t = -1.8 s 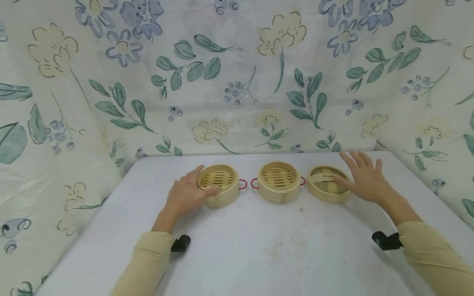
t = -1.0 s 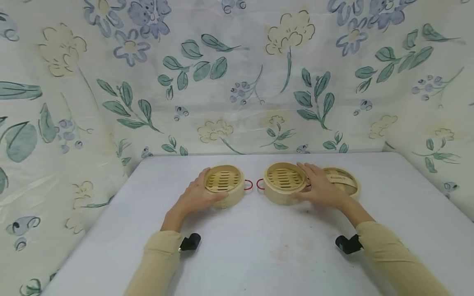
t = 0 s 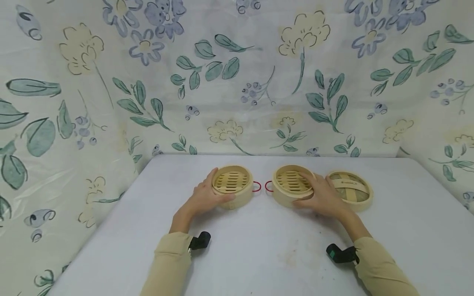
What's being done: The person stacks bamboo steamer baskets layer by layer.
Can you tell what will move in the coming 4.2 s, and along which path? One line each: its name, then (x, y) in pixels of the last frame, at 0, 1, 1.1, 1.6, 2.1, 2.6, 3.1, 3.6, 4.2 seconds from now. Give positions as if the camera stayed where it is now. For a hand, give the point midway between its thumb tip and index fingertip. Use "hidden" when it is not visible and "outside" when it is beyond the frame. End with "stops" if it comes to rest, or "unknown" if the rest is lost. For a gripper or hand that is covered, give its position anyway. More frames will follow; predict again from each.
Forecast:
bamboo steamer basket with red handles: (293, 185) (293, 181) (291, 180) (284, 170) (263, 162) (237, 170) (229, 171) stops
right hand: (283, 187) (282, 180) (281, 179) (272, 169) (252, 163) (227, 170) (218, 170) unknown

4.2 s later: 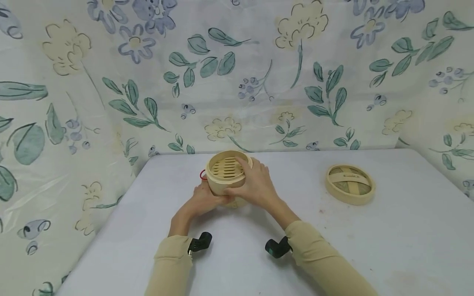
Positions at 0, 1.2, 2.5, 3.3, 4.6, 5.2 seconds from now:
woven bamboo steamer lid: (350, 183) (350, 183) (350, 183) (337, 178) (267, 148) (235, 154)
right hand: (219, 173) (291, 169) (334, 183) (321, 176) (252, 149) (221, 153)

